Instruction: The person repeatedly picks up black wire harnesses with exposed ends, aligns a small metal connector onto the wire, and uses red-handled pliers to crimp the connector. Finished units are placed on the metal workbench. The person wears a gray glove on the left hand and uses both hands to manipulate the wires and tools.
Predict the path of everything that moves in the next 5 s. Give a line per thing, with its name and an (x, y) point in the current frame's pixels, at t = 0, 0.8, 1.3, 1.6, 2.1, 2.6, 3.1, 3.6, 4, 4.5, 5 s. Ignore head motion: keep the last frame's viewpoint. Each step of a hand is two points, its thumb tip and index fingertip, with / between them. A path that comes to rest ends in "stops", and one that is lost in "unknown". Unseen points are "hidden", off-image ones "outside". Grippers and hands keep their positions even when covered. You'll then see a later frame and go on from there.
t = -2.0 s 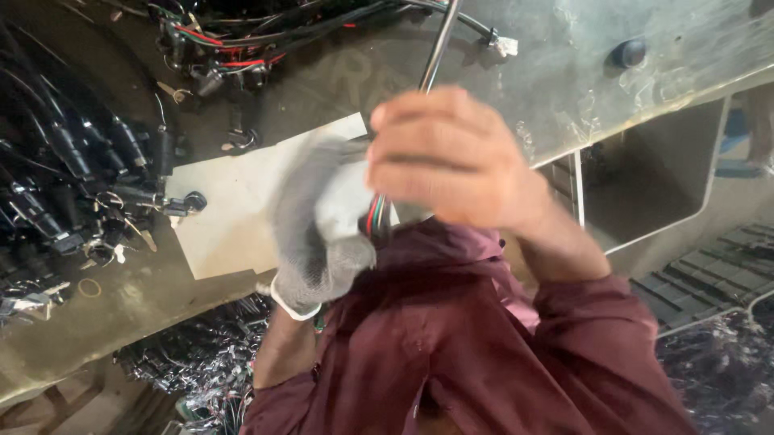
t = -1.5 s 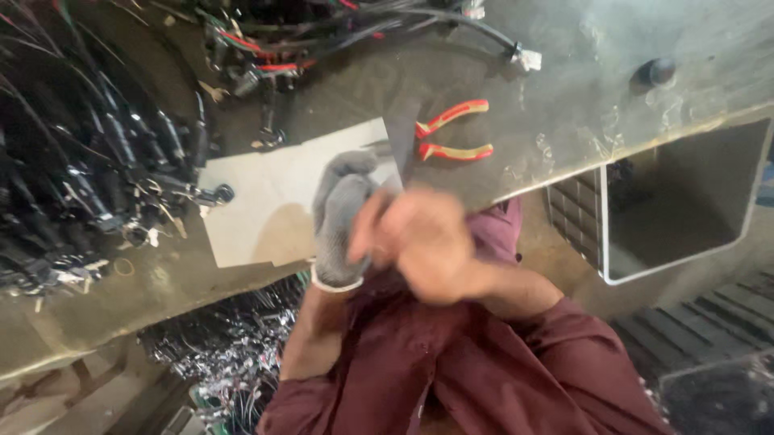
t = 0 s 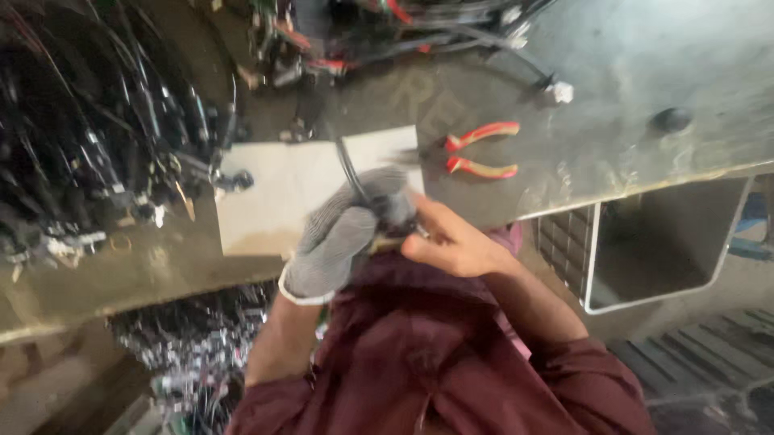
red-handled needle-nose pliers: (460, 153) (460, 153) (460, 153) (460, 153) (460, 153) (460, 153) (460, 153) (460, 153) (460, 153) (460, 153) (523, 167)
black wire harness with key switch: (385, 215) (404, 223) (400, 221) (397, 220) (405, 205) (403, 215) (405, 207) (411, 238) (417, 278) (379, 182) (421, 202)
left hand: (368, 218)/(386, 190) (427, 238)/(404, 208) (409, 231)/(394, 211) (405, 223)/(390, 206) (404, 217)/(376, 164) (408, 225)/(395, 195) (407, 214)/(382, 178) (422, 260)/(428, 212) (417, 294)/(423, 264) (385, 194)/(396, 169) (400, 218)/(419, 192)
right hand: (411, 233)/(389, 189) (426, 227)/(424, 197) (416, 234)/(406, 199) (410, 229)/(402, 200) (409, 221)/(412, 190) (412, 228)/(412, 193) (412, 220)/(411, 190) (422, 243)/(402, 225) (429, 282)/(392, 251) (396, 258)/(422, 182) (459, 191)/(465, 166)

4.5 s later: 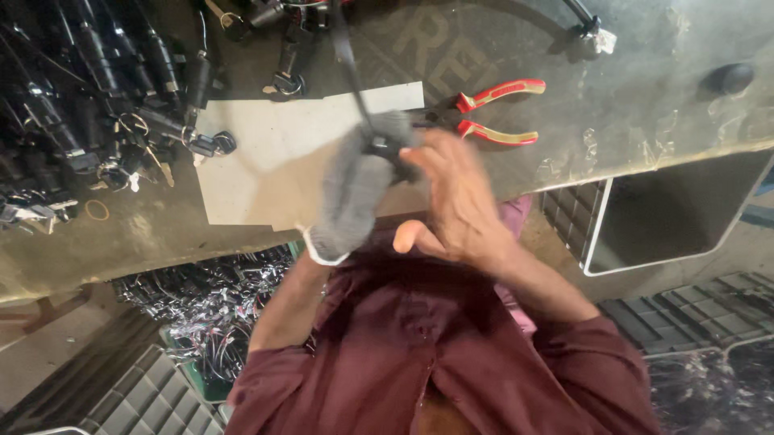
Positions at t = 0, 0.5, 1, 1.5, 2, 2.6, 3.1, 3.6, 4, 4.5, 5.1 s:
red-handled needle-nose pliers: (469, 116) (545, 132) (455, 154) (450, 170) (451, 194) (447, 197) (430, 145) (456, 103) stops
black wire harness with key switch: (380, 145) (427, 173) (396, 208) (400, 200) (414, 191) (420, 227) (354, 162) (142, 92) hidden hidden hidden
black wire harness with key switch: hidden hidden hidden hidden hidden hidden hidden hidden outside (417, 204) (355, 216)
black wire harness with key switch: (291, 51) (291, 51) (291, 51) (291, 51) (291, 51) (291, 51) (291, 51) (291, 51) (312, 68) (303, 86) (303, 86)
left hand: (387, 160)/(399, 130) (402, 191)/(425, 160) (377, 204)/(388, 150) (415, 233)/(387, 160) (402, 208)/(392, 183) (429, 251)/(418, 172) (356, 169)/(312, 110) (245, 90)/(183, 28) (146, 53)/outside (393, 225)/(411, 204) (265, 202)/(297, 180)
right hand: (397, 229)/(428, 145) (469, 156)/(477, 126) (438, 126)/(431, 102) (427, 160)/(443, 146) (441, 194)/(453, 181) (407, 176)/(434, 165) (422, 140)/(438, 115) unknown

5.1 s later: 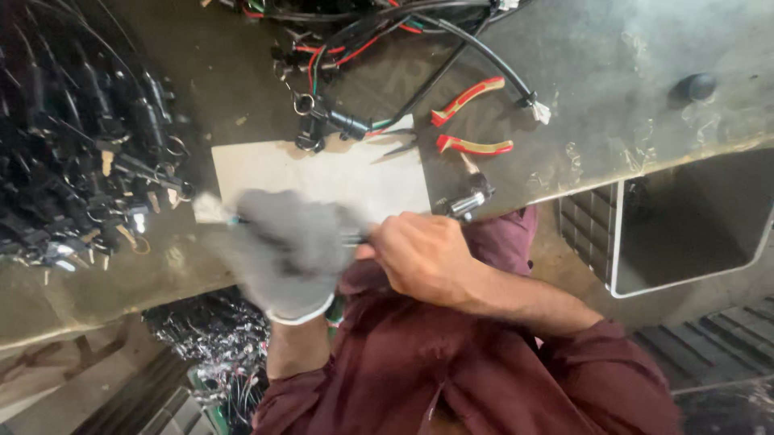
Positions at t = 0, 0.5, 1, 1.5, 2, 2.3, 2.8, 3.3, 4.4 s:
red-handled needle-nose pliers: (445, 130) (445, 130) (445, 130) (445, 130) (445, 130) (445, 130) (488, 131) (443, 179) (450, 177)
black wire harness with key switch: (363, 239) (465, 284) (384, 196) (412, 209) (411, 223) (409, 200) (376, 193) (398, 203) (400, 202)
left hand: (282, 231)/(311, 210) (479, 304)/(483, 284) (373, 202)/(401, 196) (413, 226)/(385, 198) (431, 226)/(421, 205) (411, 211)/(398, 168) (330, 183)/(400, 144) (361, 183)/(431, 215) (371, 197)/(408, 176)
right hand: (366, 251)/(388, 242) (643, 201)/(546, 277) (468, 138)/(471, 114) (439, 216)/(430, 182) (434, 226)/(434, 189) (409, 219)/(425, 183) (478, 153)/(489, 120) (428, 151)/(442, 142) (427, 165)/(456, 150)

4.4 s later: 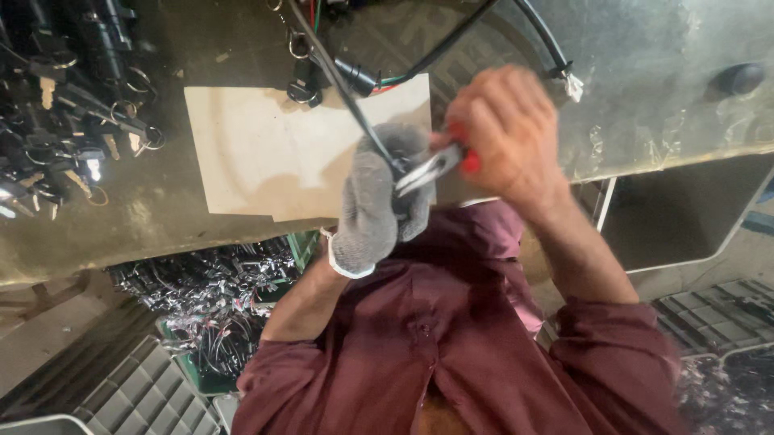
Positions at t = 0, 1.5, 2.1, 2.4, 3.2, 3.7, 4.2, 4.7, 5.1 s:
red-handled needle-nose pliers: (460, 150) (500, 77) stops
black wire harness with key switch: (399, 172) (406, 183) (404, 190) (405, 187) (418, 195) (411, 251) (411, 170) (430, 184) (445, 187)
left hand: (370, 164)/(410, 143) (400, 205)/(387, 155) (389, 213)/(372, 189) (400, 204)/(386, 185) (425, 210)/(415, 168) (402, 257)/(417, 224) (417, 206)/(422, 177) (428, 210)/(424, 134) (428, 199)/(432, 160)
right hand: (432, 133)/(466, 120) (421, 195)/(417, 159) (401, 206)/(405, 167) (409, 195)/(414, 160) (420, 202)/(413, 197) (423, 244)/(389, 210) (435, 197)/(412, 162) (478, 155)/(454, 129) (470, 189)/(461, 164)

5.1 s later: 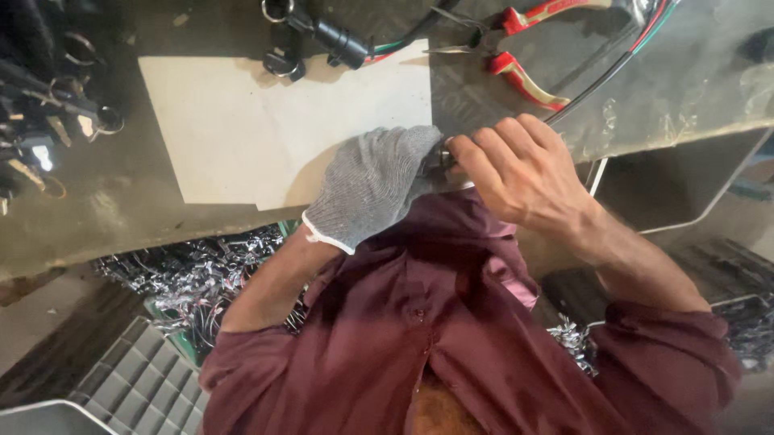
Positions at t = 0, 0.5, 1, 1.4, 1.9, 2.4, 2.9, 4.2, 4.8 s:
red-handled needle-nose pliers: (508, 42) (508, 42) (508, 42) (507, 74) (455, 158) (452, 153) (457, 179) (447, 85) (455, 79)
black wire harness with key switch: (441, 163) (442, 168) (400, 147) (416, 151) (407, 201) (397, 193) (409, 188) (88, 55) (78, 23)
black wire harness with key switch: (345, 45) (345, 45) (345, 45) (345, 45) (345, 45) (345, 45) (345, 45) (345, 45) (365, 28)
left hand: (423, 175)/(427, 134) (420, 165)/(429, 139) (384, 161)/(400, 139) (404, 165)/(418, 158) (400, 169)/(407, 131) (410, 224)/(393, 135) (416, 194)/(395, 145) (168, 95)/(21, 34) (362, 44)/(357, 36)
right hand: (468, 165)/(459, 139) (475, 149)/(461, 143) (396, 133)/(410, 87) (466, 100)/(526, 38) (432, 160)/(443, 131) (407, 146)/(445, 127) (426, 166)/(460, 154) (399, 112)/(453, 49) (413, 92)/(464, 48)

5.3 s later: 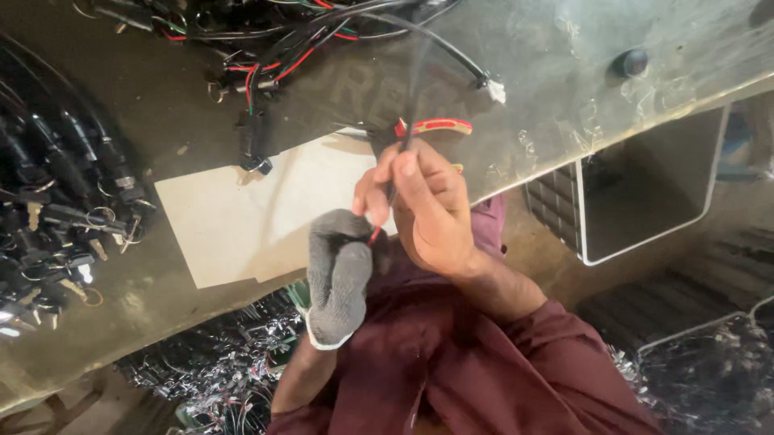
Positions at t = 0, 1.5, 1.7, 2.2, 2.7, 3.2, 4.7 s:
black wire harness with key switch: (373, 232) (457, 270) (358, 209) (386, 201) (389, 216) (391, 208) (311, 196)
left hand: (359, 248)/(354, 223) (454, 282)/(459, 267) (371, 209)/(394, 198) (375, 222)/(362, 198) (413, 226)/(384, 200) (407, 222)/(382, 174) (317, 212)/(324, 187)
right hand: (415, 165)/(378, 182) (715, 214)/(569, 255) (516, 106)/(451, 79) (407, 207)/(392, 172) (436, 212)/(401, 181) (408, 219)/(392, 204) unknown

